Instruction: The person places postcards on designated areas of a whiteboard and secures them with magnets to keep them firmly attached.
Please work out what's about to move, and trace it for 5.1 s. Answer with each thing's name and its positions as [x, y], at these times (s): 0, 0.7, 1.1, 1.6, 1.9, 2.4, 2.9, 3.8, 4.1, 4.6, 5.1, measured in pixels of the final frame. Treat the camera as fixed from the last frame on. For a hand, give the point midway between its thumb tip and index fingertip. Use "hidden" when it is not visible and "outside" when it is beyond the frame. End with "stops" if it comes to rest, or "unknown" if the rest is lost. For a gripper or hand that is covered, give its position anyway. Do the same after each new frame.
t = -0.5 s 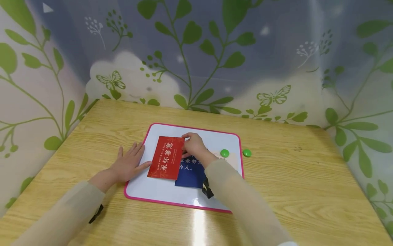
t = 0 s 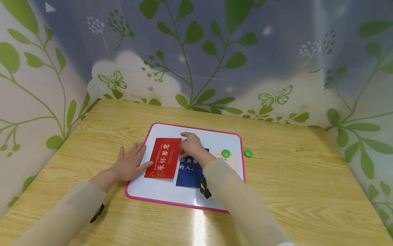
green round magnet: [248, 153] [248, 153] [248, 153] [248, 153] [248, 153] [248, 153] [248, 153] [248, 153] [248, 151] [237, 142] [219, 139]
right hand: [182, 139] [194, 136] [210, 137] [222, 139] [227, 140] [240, 143] [247, 150] [247, 152] [246, 151] [236, 143] [219, 139]

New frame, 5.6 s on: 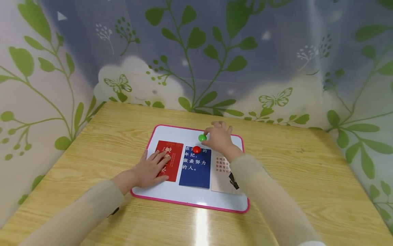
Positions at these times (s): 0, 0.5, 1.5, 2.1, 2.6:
green round magnet: [203, 138] [184, 139] [172, 145] stops
right hand: [203, 138] [186, 139] [173, 144] [172, 145] [178, 137]

